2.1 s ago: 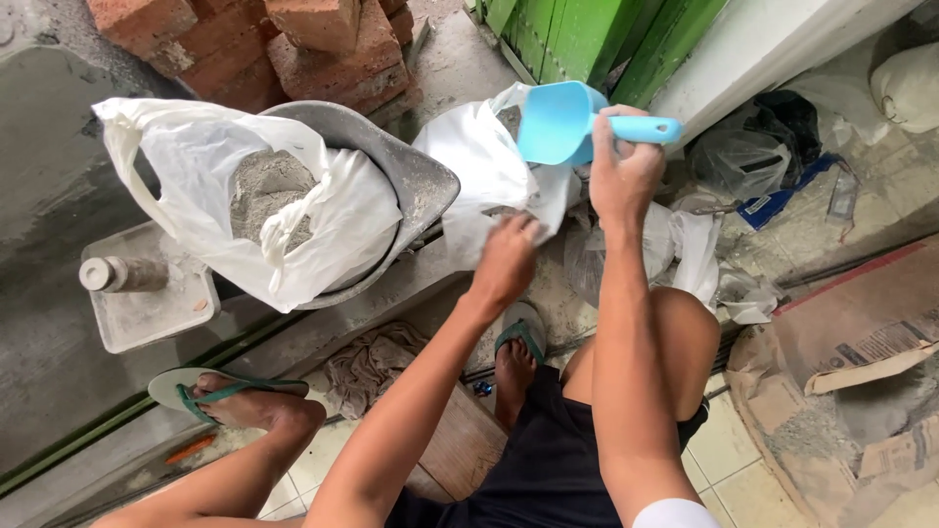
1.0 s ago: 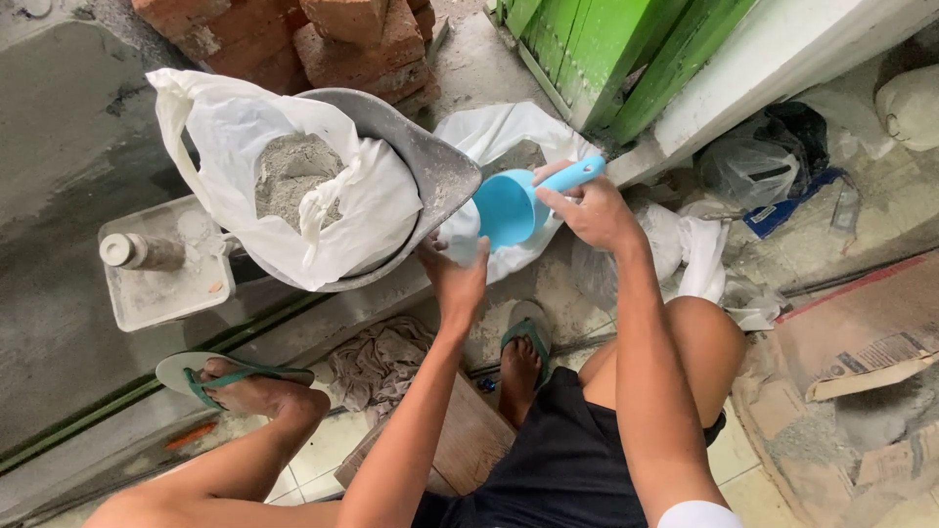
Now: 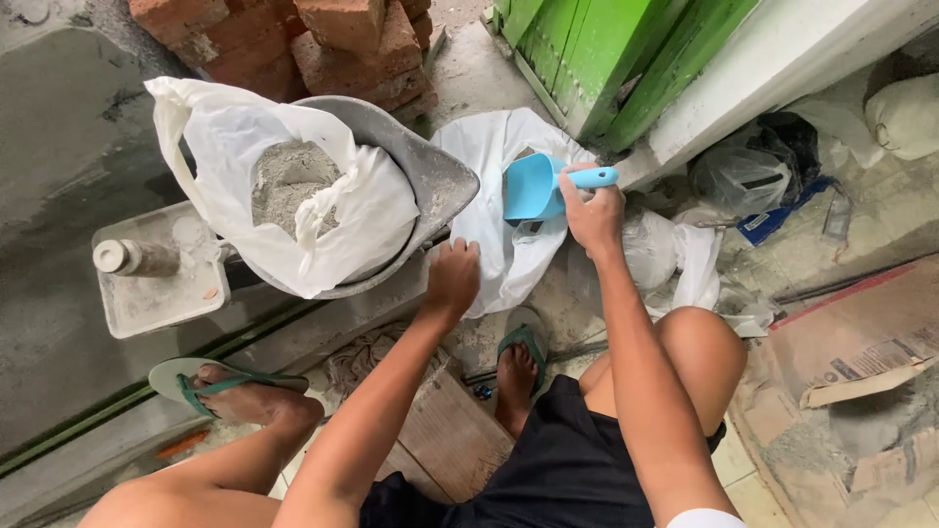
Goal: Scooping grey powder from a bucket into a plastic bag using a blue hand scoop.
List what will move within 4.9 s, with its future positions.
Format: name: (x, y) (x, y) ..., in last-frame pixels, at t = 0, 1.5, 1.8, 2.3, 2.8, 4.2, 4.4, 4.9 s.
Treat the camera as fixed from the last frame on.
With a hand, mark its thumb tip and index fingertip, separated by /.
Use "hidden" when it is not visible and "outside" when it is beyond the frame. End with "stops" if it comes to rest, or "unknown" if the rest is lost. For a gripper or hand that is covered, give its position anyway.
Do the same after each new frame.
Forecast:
blue plastic hand scoop: (546, 185) (558, 194) (532, 189) (608, 183) (667, 111) (272, 189) (302, 154) (611, 73)
white plastic bag with loop handles: (289, 185) (289, 185) (289, 185) (289, 185) (289, 185) (295, 197) (310, 200) (302, 189)
crumpled white plastic bag of powder: (502, 198) (522, 169) (523, 166) (523, 192) (519, 210) (484, 229) stops
left hand: (471, 267)/(470, 265) (501, 194)/(506, 186) (476, 178)/(477, 169) (469, 175)/(463, 169) (480, 194)/(469, 157) (347, 315)/(374, 259) (371, 320)/(373, 291) (465, 385)/(452, 362)
right hand: (566, 175)/(569, 173) (533, 176)/(528, 195) (563, 172)/(558, 175) (676, 176)/(657, 177) (799, 100)/(755, 111) (298, 222)/(303, 189) (359, 154)/(377, 121) (745, 118)/(735, 87)

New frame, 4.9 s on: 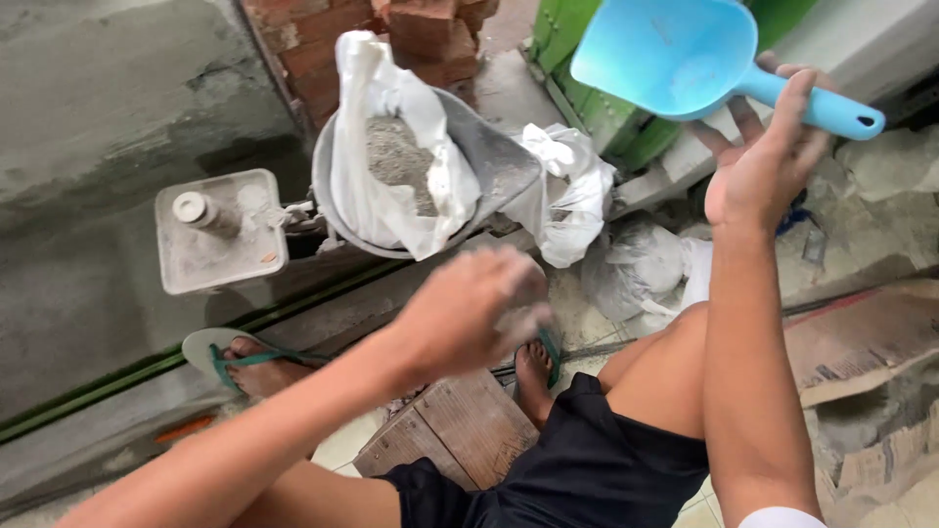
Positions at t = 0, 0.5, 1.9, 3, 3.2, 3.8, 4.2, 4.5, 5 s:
blue plastic hand scoop: (693, 62) (584, 174) (581, 190) (560, 176) (584, 174) (682, 104) (532, 74) (487, 100) (412, 143)
white plastic bag with loop handles: (396, 154) (396, 154) (396, 154) (396, 154) (396, 154) (396, 154) (396, 154) (385, 158) (357, 154)
crumpled white plastic bag of powder: (565, 191) (559, 192) (558, 165) (540, 174) (551, 168) (457, 231) stops
left hand: (549, 316)/(532, 301) (548, 237)/(529, 247) (547, 242)/(558, 269) (531, 229)/(544, 258) (532, 227)/(552, 242) (599, 246)/(585, 227) (473, 227)/(424, 157) (447, 251)/(478, 223) (475, 259)/(468, 234)
right hand: (802, 93)/(786, 78) (606, 164)/(609, 159) (615, 178)/(617, 181) (600, 175)/(593, 179) (639, 182)/(629, 183) (801, 107)/(773, 112) (642, 51)/(615, 55) (574, 69)/(563, 74) (416, 165)/(409, 131)

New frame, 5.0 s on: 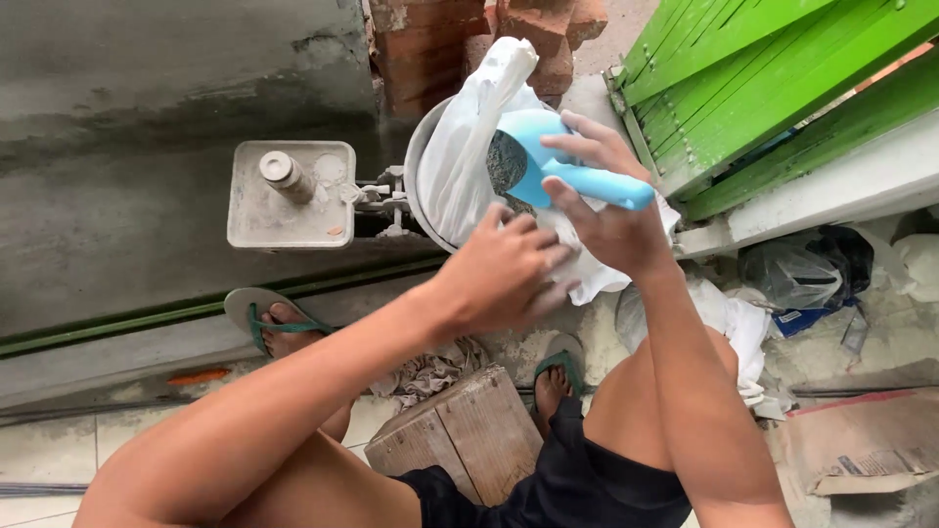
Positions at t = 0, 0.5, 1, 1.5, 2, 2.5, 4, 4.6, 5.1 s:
blue plastic hand scoop: (546, 158) (556, 153) (545, 166) (529, 139) (519, 151) (658, 110) (667, 248) (676, 230) (653, 217)
white plastic bag with loop handles: (472, 154) (494, 175) (472, 176) (470, 179) (469, 178) (483, 160) stops
crumpled white plastic bag of powder: (609, 257) (609, 257) (609, 257) (609, 257) (609, 257) (609, 257) (610, 227) (624, 224) (629, 214)
left hand: (570, 285)/(565, 258) (489, 150)/(484, 119) (427, 95)/(438, 127) (443, 100)/(445, 117) (433, 95)/(433, 125) (427, 85)/(393, 51) (559, 288)/(575, 242) (589, 246)/(586, 253) (577, 266)/(586, 277)
right hand: (544, 181)/(545, 146) (557, 182)/(548, 146) (564, 189)/(557, 151) (543, 179)/(527, 155) (532, 190)/(521, 158) (748, 147)/(750, 100) (678, 247)/(682, 231) (709, 228)/(703, 221) (675, 222)/(677, 219)

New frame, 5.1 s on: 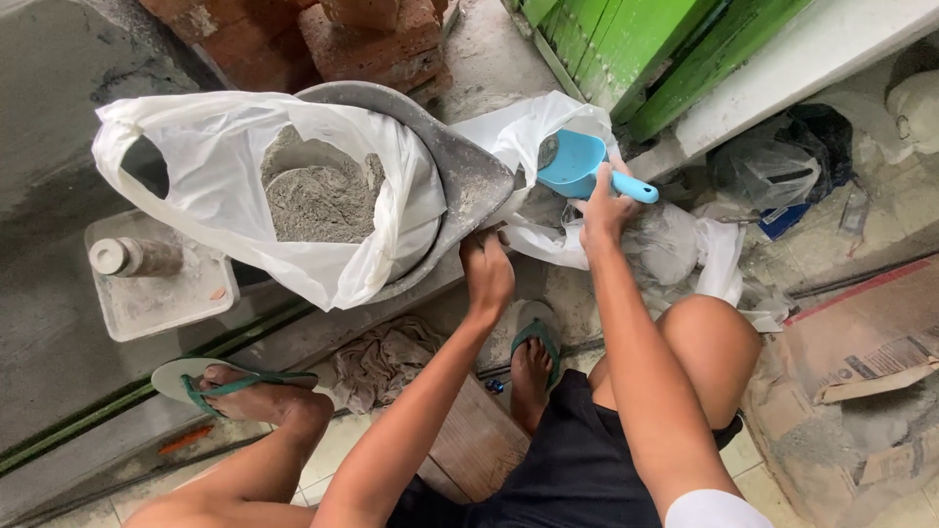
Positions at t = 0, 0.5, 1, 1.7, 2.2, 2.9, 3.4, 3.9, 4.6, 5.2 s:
blue plastic hand scoop: (581, 164) (573, 161) (566, 179) (661, 189) (648, 39) (359, 173) (331, 195) (308, 210) (329, 198) (298, 211)
white plastic bag with loop handles: (293, 194) (293, 194) (293, 194) (293, 194) (293, 194) (240, 242) (96, 372) (96, 372) (258, 264) (243, 274)
crumpled white plastic bag of powder: (543, 176) (538, 181) (546, 180) (550, 219) stops
left hand: (499, 253)/(510, 264) (504, 260)/(511, 271) (498, 249)/(508, 250) (516, 240)/(501, 232) (524, 253)/(535, 196) (446, 319)/(432, 252) (428, 339)/(441, 306) (268, 236)/(240, 201) (161, 193)/(191, 216) (119, 201)/(159, 183)
right hand: (605, 165)/(610, 158) (585, 158)/(588, 152) (554, 168)/(544, 173) (750, 197)/(726, 182) (838, 40)/(764, 16) (412, 137)/(413, 108) (356, 208)/(331, 160) (350, 239)/(301, 209) (367, 214)/(351, 159) (356, 256)/(313, 240)

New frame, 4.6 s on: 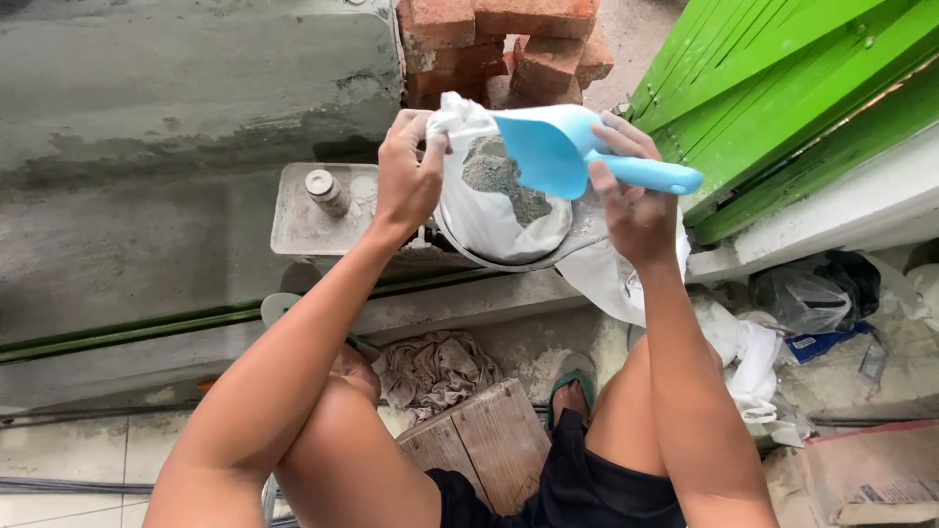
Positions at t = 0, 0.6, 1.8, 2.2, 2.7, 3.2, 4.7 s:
blue plastic hand scoop: (569, 151) (528, 161) (742, 171) (753, 256) (656, 227) (657, 200) (656, 214)
crumpled white plastic bag of powder: (616, 276) (616, 276) (616, 276) (616, 276) (643, 243) (643, 252) (661, 213)
left hand: (443, 127)/(445, 149) (464, 111)/(476, 113) (593, 383)/(554, 338) (680, 312)/(704, 261) (641, 228)/(646, 215) (635, 217)/(640, 214) (620, 179)/(620, 182)
right hand: (595, 164)/(593, 132) (547, 204)/(533, 181) (827, 204)/(805, 183) (800, 256)/(789, 248) (656, 221)/(663, 213) (675, 208)/(679, 195) (658, 219)/(652, 209)

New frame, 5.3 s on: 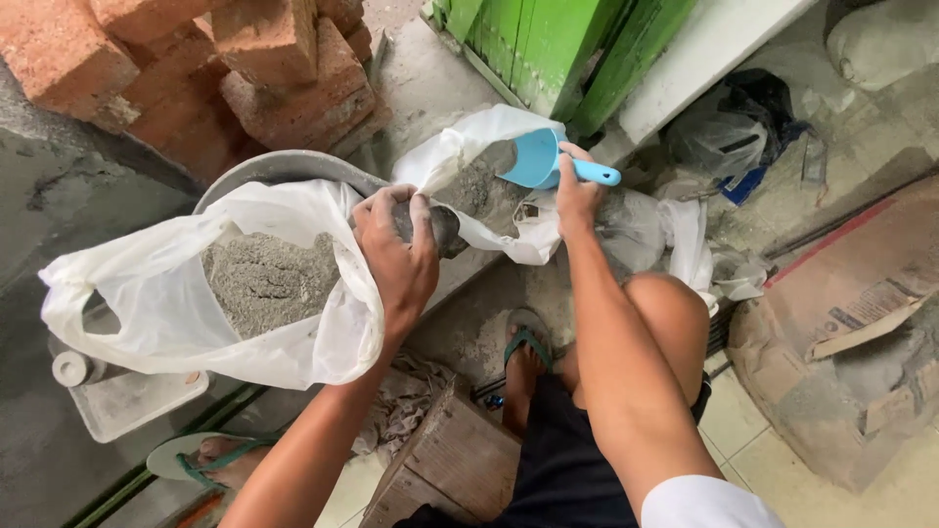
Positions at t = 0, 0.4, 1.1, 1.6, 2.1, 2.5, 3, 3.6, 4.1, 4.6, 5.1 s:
blue plastic hand scoop: (543, 161) (509, 156) (483, 186) (483, 186) (572, 149) (606, 71) (379, 176) (260, 288) (222, 313) (247, 340) (235, 306)
white plastic bag with loop handles: (242, 286) (242, 286) (242, 286) (242, 286) (242, 286) (242, 286) (259, 273) (217, 315) (198, 366) (176, 356) (194, 348)
crumpled white plastic bag of powder: (484, 183) (467, 193) (474, 198) (478, 206) (490, 243) (462, 266) stops
left hand: (413, 198)/(415, 197) (410, 195)/(412, 194) (412, 197)/(418, 190) (408, 195)/(412, 192) (440, 189)/(433, 168) (439, 221)/(426, 178) (410, 354)/(389, 313) (381, 374)/(388, 348) (108, 271)/outside (96, 216)/(81, 243) (60, 226)/(72, 246)
right hand: (569, 158)/(564, 147) (528, 147)/(529, 137) (470, 167)/(486, 175) (501, 188)/(507, 204) (649, 149)/(633, 133) (767, 67)/(709, 41) (466, 128)/(436, 107) (282, 299)/(255, 251) (272, 338)/(216, 309) (311, 355)/(247, 349) (288, 329)/(232, 296)

